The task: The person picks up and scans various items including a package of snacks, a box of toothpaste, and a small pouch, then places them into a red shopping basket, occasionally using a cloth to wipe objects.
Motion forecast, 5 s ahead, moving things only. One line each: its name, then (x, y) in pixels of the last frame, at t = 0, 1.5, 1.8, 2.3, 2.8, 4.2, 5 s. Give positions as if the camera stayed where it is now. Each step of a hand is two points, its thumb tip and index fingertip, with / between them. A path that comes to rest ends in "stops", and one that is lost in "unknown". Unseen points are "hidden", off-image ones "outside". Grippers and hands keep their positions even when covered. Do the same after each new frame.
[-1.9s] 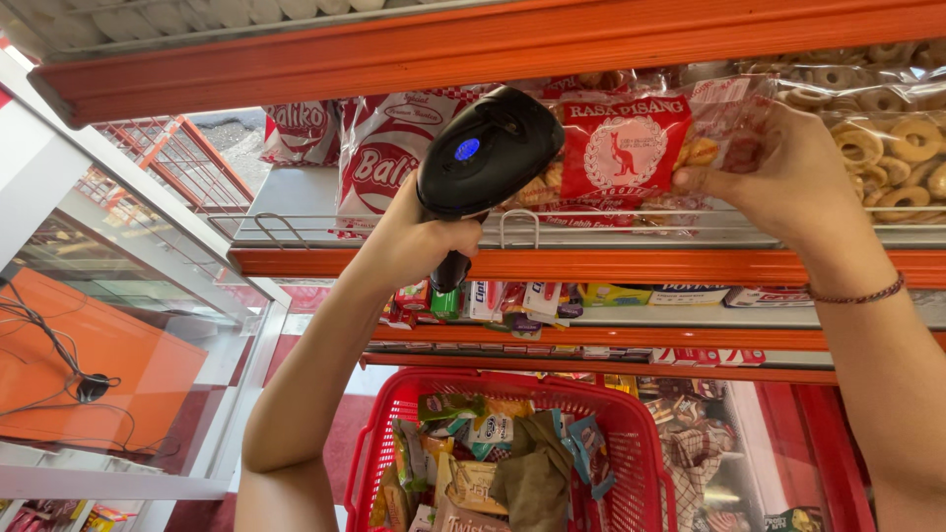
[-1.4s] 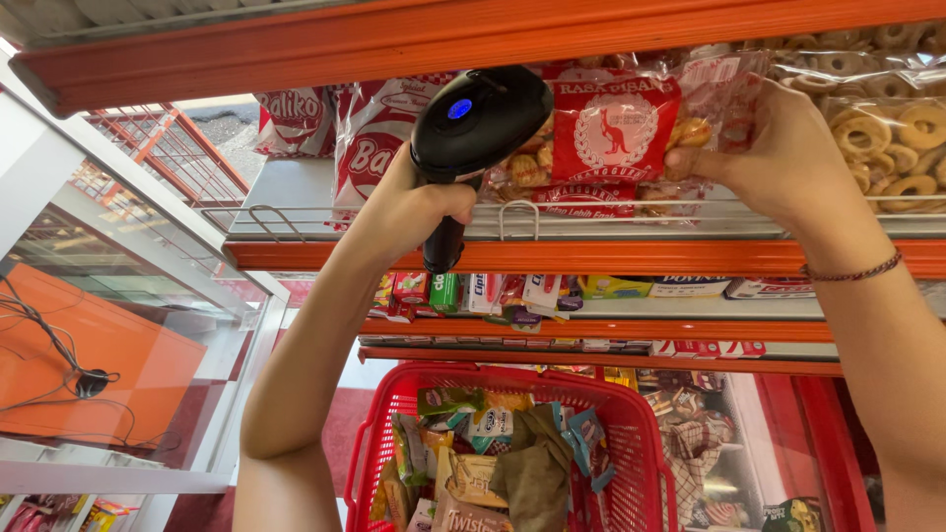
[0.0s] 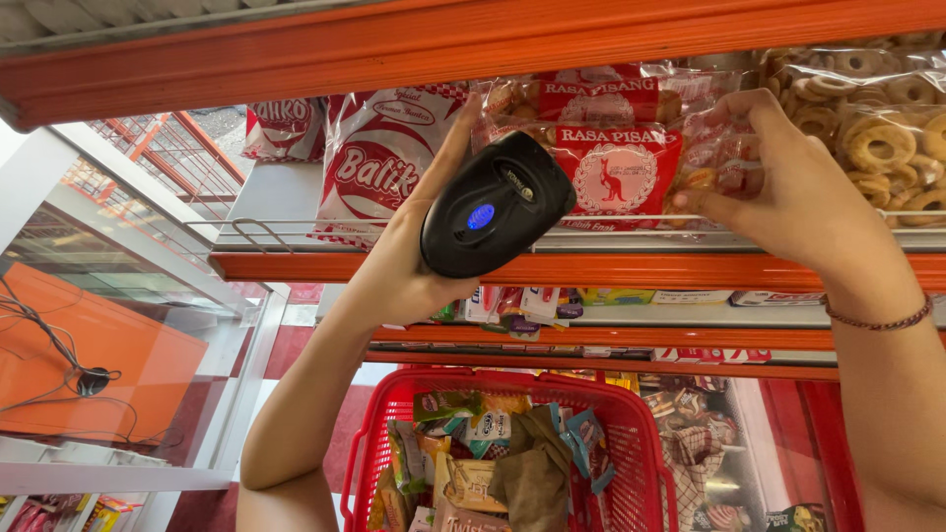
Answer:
black barcode scanner: (497, 204) (438, 436) (443, 441) (463, 414) (443, 436) stops
olive green cloth: (532, 473) (532, 473) (506, 472) (525, 459) (567, 515) (565, 503) (576, 519)
red and white Pepsodent box: hidden hidden hidden hidden (549, 414) (518, 407) (477, 465)
left hand: (480, 270)/(470, 111) (456, 456)/(456, 416) (465, 455)/(441, 418) (463, 425)/(454, 381) (534, 452)/(535, 437) (538, 428)/(479, 361) (491, 465)/(435, 401)
right hand: (685, 199)/(721, 116) (677, 377)/(705, 372) (526, 478)/(527, 424) (545, 479)/(553, 447) outside/(585, 512) outside/(581, 508) (542, 425)/(542, 397)

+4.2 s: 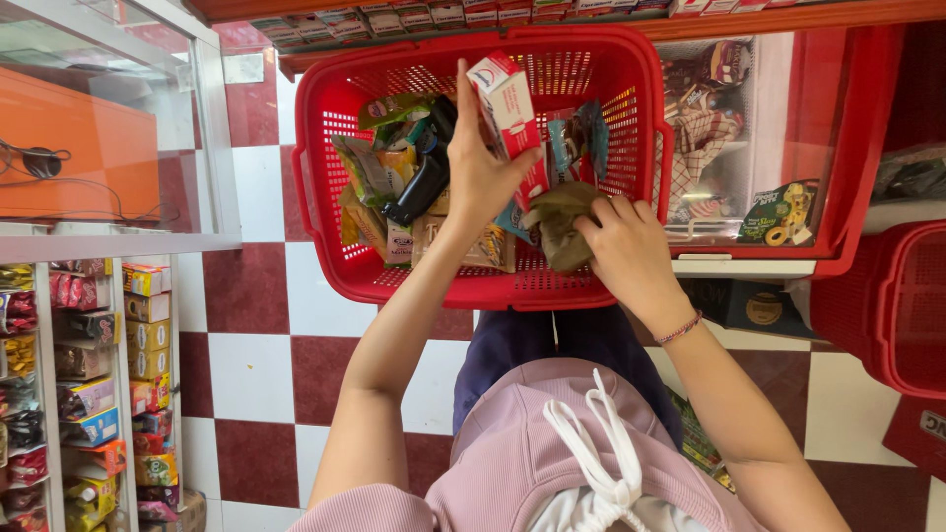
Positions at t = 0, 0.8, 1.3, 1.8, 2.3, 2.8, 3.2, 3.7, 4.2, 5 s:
black barcode scanner: (429, 163) (429, 163) (429, 163) (449, 140) (560, 156) (942, 49) outside outside (907, 172) (926, 69)
red and white Pepsodent box: (510, 126) (469, 202) (508, 199) (533, 185) stops
slim red and white Pepsodent box: hidden hidden (552, 132) (612, 130) (690, 214) (858, 176) outside outside outside (878, 12)
left hand: (534, 148)/(458, 63) (485, 198)/(411, 133) (527, 201)/(493, 137) (453, 193)/(426, 147) (560, 220)/(553, 199) (722, 185)/(707, 152) (936, 332)/(907, 283) outside (804, 204)/(786, 167) (805, 135)/(824, 79)
right hand: (599, 254)/(582, 225) (536, 175)/(535, 146) (546, 173)/(546, 143) (641, 144)/(667, 95) (744, 243)/(784, 208) (845, 235)/(884, 199) outside outside (943, 126)/(910, 123) (838, 62)/(858, 31)

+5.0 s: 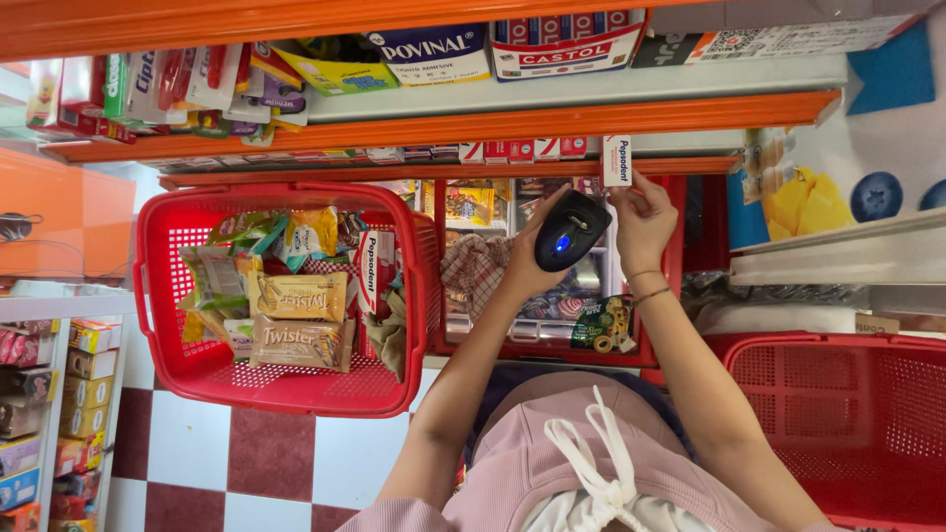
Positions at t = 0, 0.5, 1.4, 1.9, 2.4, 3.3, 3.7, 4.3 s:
black barcode scanner: (571, 231) (585, 216) (587, 220) (503, 339) (277, 268) (297, 302) stops
slim red and white Pepsodent box: (616, 160) (598, 149) (595, 145) (592, 138) stops
left hand: (577, 253)/(576, 211) (587, 245)/(585, 178) (594, 252)/(587, 194) (524, 383)/(508, 338) (292, 296)/(290, 261) (287, 327)/(302, 304) (285, 326)/(299, 300) (284, 328)/(301, 288)
right hand: (615, 190)/(628, 166) (605, 170)/(614, 151) (603, 156)/(615, 144) (601, 166)/(618, 148) (342, 242)/(332, 229) (386, 260)/(387, 241) (390, 256)/(407, 251) (381, 263)/(377, 238)

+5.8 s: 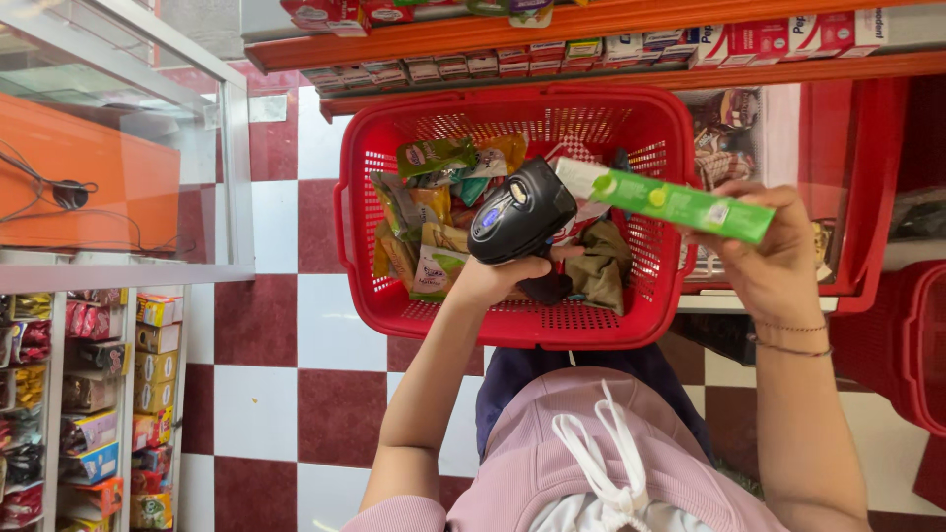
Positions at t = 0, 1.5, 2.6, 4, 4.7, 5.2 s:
black barcode scanner: (522, 216) (811, 256) (753, 184) (678, 154) (679, 131) (703, 230)
green Pepsodent box: (665, 201) (867, 164) (824, 170) (752, 70) (726, 61) (739, 54)
left hand: (541, 272)/(551, 211) (817, 297)/(811, 252) (794, 229)/(783, 190) (720, 170)/(710, 158) (721, 149)/(712, 134) (737, 263)/(705, 230)
right hand: (730, 239)/(745, 215) (871, 226)/(930, 189) (854, 217)/(816, 205) (739, 110)/(760, 64) (724, 83)/(740, 54) (734, 98)/(753, 74)

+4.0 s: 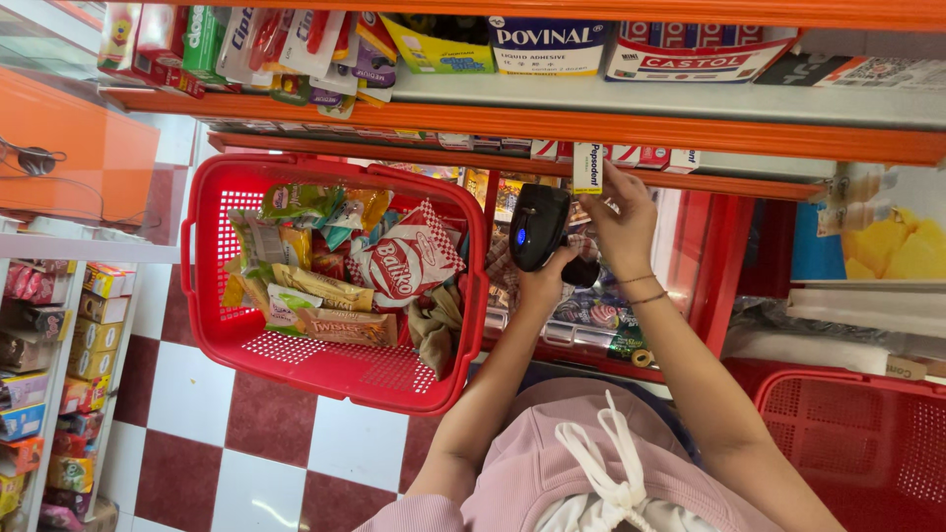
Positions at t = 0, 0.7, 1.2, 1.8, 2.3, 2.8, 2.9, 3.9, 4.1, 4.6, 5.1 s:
black barcode scanner: (540, 228) (540, 207) (504, 314) (320, 238) (335, 240) (311, 295) (309, 290) (269, 284) (270, 284) (270, 277) (290, 269)
green Pepsodent box: (588, 167) (571, 153) stops
Pepsodent box with blue label: hidden hidden hidden hidden hidden hidden hidden (406, 298) (392, 297) (361, 243) (361, 243)
red and white Baliko bag: (408, 257) (408, 257) (408, 257) (408, 257) (324, 295) (188, 345) stops
yellow and white pouch: (361, 210) (361, 210) (361, 210) (361, 210) (361, 210) (371, 193) (371, 191) (390, 200) (390, 200) (390, 200) hidden
left hand: (573, 250)/(568, 237) (574, 230)/(569, 215) (526, 351)/(507, 313) (324, 269)/(324, 250) (325, 278)/(346, 254) (287, 325)/(311, 312) (287, 322)/(309, 307) (247, 322)/(280, 298) (247, 321)/(278, 295) (249, 314)/(275, 287) (269, 306)/(293, 278)
right hand: (583, 199)/(602, 161) (576, 171)/(589, 148) (574, 190)/(589, 172) (425, 254)/(432, 210) (386, 283)/(398, 274) (396, 238)/(376, 197) (400, 238)/(378, 195) (432, 279)/(453, 263) (433, 287)/(445, 271) (417, 204)/(445, 204) (444, 229)/(451, 224)

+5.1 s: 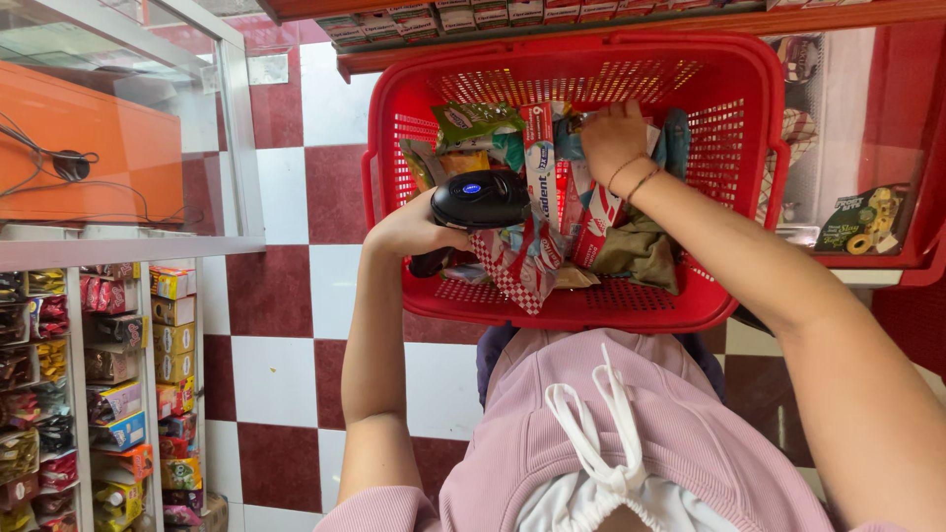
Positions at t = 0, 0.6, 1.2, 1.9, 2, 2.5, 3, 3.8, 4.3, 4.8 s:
black barcode scanner: (477, 201) (479, 199) (488, 171) (617, 210) (644, 209) (726, 184) outside outside (859, 155) (904, 129)
large red and white Pepsodent box: hidden (577, 186) (618, 150) (795, 155) (791, 169) (890, 168) outside outside outside outside
left hand: (463, 247)/(478, 212) (469, 246)/(484, 206) (483, 222)/(504, 179) (640, 279)/(667, 215) (670, 280)/(697, 206) (748, 255)/(770, 184) outside outside (899, 189)/(892, 156) (894, 166)/(919, 94)
right hand: (594, 143)/(597, 137) (585, 182)/(585, 148) (634, 144)/(621, 84) outside/(922, 67) (943, 108)/(909, 79) outside outside outside outside outside

